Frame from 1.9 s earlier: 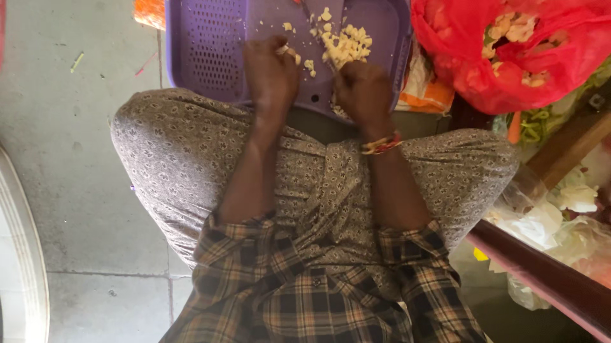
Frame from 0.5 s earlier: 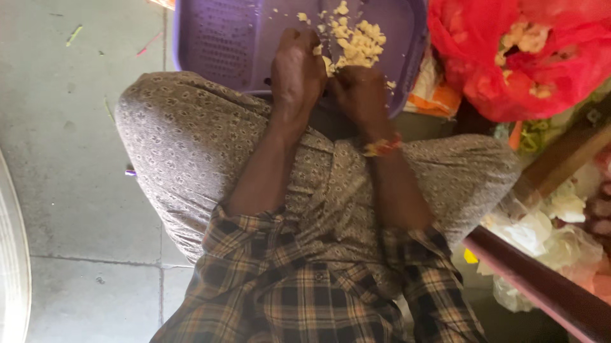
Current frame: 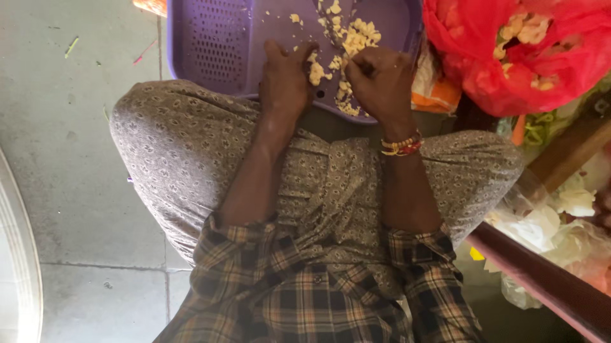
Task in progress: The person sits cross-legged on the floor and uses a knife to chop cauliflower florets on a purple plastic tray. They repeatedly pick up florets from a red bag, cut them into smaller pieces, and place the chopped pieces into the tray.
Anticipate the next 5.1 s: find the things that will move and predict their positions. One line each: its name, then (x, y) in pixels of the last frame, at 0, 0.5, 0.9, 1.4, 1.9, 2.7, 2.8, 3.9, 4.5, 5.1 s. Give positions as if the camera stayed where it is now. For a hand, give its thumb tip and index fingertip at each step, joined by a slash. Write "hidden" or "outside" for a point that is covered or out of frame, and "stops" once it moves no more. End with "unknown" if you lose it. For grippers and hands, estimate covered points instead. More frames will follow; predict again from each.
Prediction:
kitchen knife: (336, 40) (322, 53) (324, 49) (329, 47) (331, 47) (328, 52) (338, 46) (327, 50) (331, 58) (314, 55)
cauliflower floret: (314, 70) (315, 61) (316, 59) (311, 53) (308, 53) (297, 60) (302, 55) (309, 66) stops
left hand: (306, 78)/(309, 50) (306, 66)/(305, 63) (309, 60)/(306, 58) (304, 63)/(307, 61) (307, 64)/(308, 50) (295, 66)/(288, 42) (298, 70)/(293, 49) (303, 68)/(297, 60) (293, 70)/(297, 56) (302, 70)/(301, 57)
right hand: (346, 61)/(350, 68) (331, 78)/(337, 83) (342, 76)/(345, 80) (343, 78)/(345, 82) (349, 73)/(352, 78) (344, 77)/(347, 80) (356, 72)/(358, 74) (344, 74)/(345, 77) (339, 78)/(342, 81) (323, 82)/(326, 83)

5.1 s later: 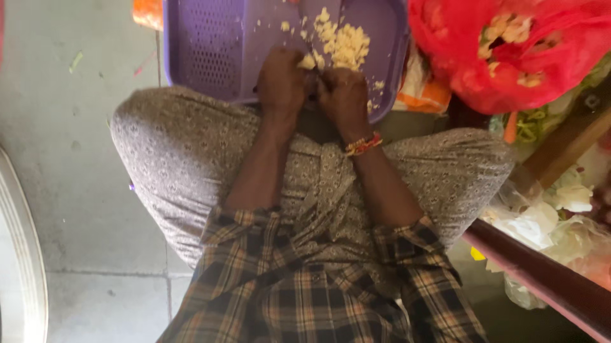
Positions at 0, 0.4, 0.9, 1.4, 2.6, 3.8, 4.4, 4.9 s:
kitchen knife: (313, 52) (321, 52) (318, 56) (323, 55) (331, 55) (324, 55) (338, 50) (338, 46)
cauliflower floret: (307, 62) (304, 65) (306, 68) (316, 64) (321, 64) (290, 43) (284, 46) (280, 49)
left hand: (301, 67)/(300, 55) (302, 72)/(301, 41) (295, 61)/(304, 38) (309, 69)/(310, 64) (308, 65)/(306, 62) (306, 58)/(308, 45) (315, 63)/(299, 47) (320, 67)/(313, 54)
right hand: (322, 79)/(325, 80) (329, 78)/(335, 81) (330, 77)/(330, 79) (336, 76)/(336, 81) (343, 72)/(344, 79) (334, 78)/(334, 80) (352, 61)/(352, 62) (354, 62)/(357, 60)

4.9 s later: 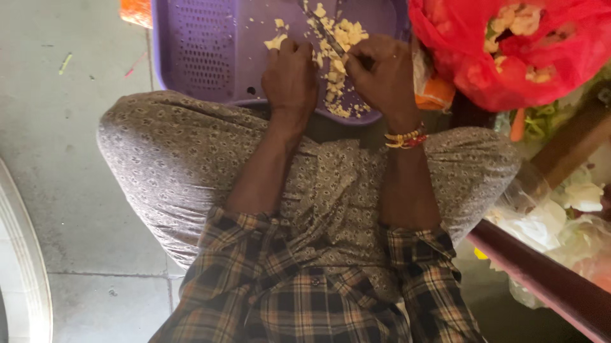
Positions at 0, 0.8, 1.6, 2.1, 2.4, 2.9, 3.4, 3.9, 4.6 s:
kitchen knife: (331, 40) (316, 49) (315, 52) (316, 55) (326, 49) (313, 53) (315, 55) (311, 48) (308, 51)
cauliflower floret: (275, 42) (275, 42) (275, 42) (280, 46) (300, 59) (306, 57) (311, 53) (310, 55) (309, 58)
left hand: (314, 62)/(306, 49) (308, 53)/(298, 37) (290, 57)/(287, 24) (274, 63)/(271, 42) (290, 67)/(297, 53) (301, 66)/(299, 52) (301, 65)/(298, 69) (301, 62)/(301, 50) (303, 66)/(304, 53)
right hand: (348, 56)/(352, 55) (334, 73)/(336, 71) (336, 69)/(342, 68) (327, 80)/(329, 84) (338, 72)/(341, 72) (324, 77)/(327, 77) (322, 77)/(326, 77) (325, 75)/(326, 74) (319, 77)/(322, 77)

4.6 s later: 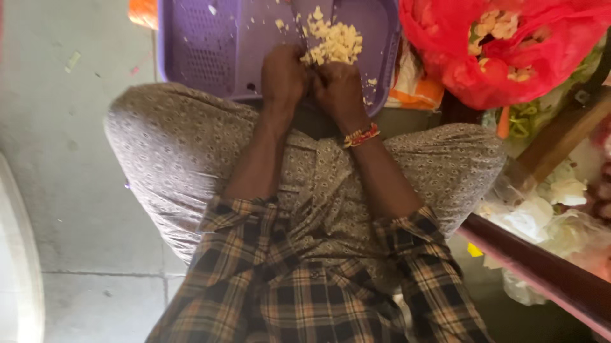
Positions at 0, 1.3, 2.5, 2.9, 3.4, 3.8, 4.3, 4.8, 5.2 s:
kitchen knife: (306, 48) (319, 44) (313, 52) (310, 53) (317, 51) (326, 45) (309, 52) (313, 50) (324, 46)
left hand: (301, 62)/(302, 50) (304, 58)/(303, 51) (312, 72)/(301, 58) (306, 67)/(307, 56) (305, 62)/(304, 42) (294, 59)/(298, 50) (302, 62)/(303, 56) (307, 65)/(297, 48) (305, 71)/(308, 47)
right hand: (316, 73)/(319, 72) (333, 63)/(333, 65) (320, 73)/(326, 73) (319, 74)/(324, 75) (331, 68)/(333, 69) (338, 58)/(340, 60) (321, 73)/(326, 75) (324, 72)/(327, 73) (338, 62)/(340, 63)

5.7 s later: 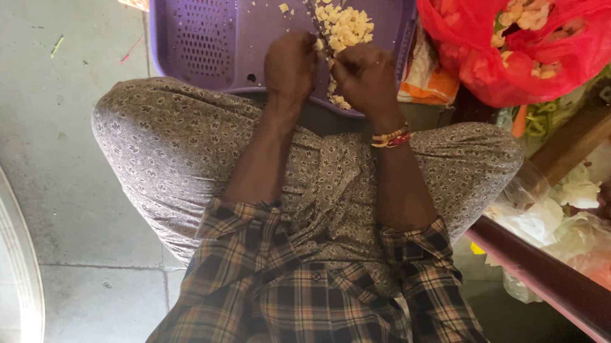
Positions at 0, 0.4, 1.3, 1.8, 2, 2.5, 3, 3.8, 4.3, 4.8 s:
left hand: (313, 48)/(314, 43) (310, 48)/(313, 46) (325, 54)/(322, 51) (304, 52)/(305, 36) (308, 58)/(307, 30) (321, 52)/(323, 41) (310, 54)/(308, 39) (306, 39)/(305, 35) (295, 44)/(303, 29) (311, 51)/(314, 40)
right hand: (334, 61)/(339, 61) (329, 66)/(334, 68) (335, 55)/(342, 60) (325, 69)/(329, 66) (329, 60)/(333, 61) (327, 63)/(329, 58) (341, 57)/(342, 58) (324, 63)/(329, 63) (348, 58)/(349, 59) (330, 65)/(330, 63)

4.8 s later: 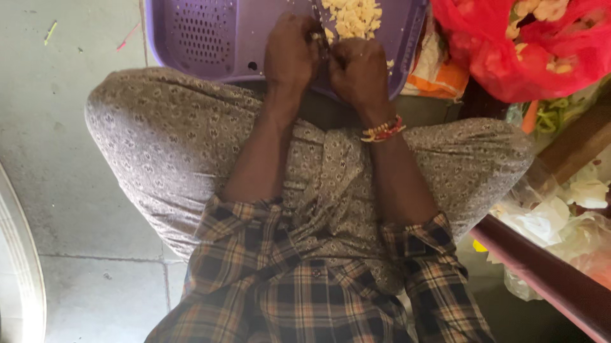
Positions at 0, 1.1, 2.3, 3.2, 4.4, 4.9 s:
kitchen knife: (322, 30) (338, 25) (339, 30) (332, 30) (345, 27) (345, 24)
cauliflower floret: (317, 36) (320, 33) (323, 24) hidden hidden hidden
left hand: (313, 39)/(316, 27) (305, 35)/(312, 6) (316, 31)/(313, 27) (322, 34)/(315, 17) (329, 33)/(325, 3) (325, 35)/(316, 31)
right hand: (333, 54)/(333, 52) (351, 44)/(354, 46) (348, 46)/(354, 48) (347, 47)/(351, 50) (360, 43)/(363, 42) (359, 40)/(362, 40)

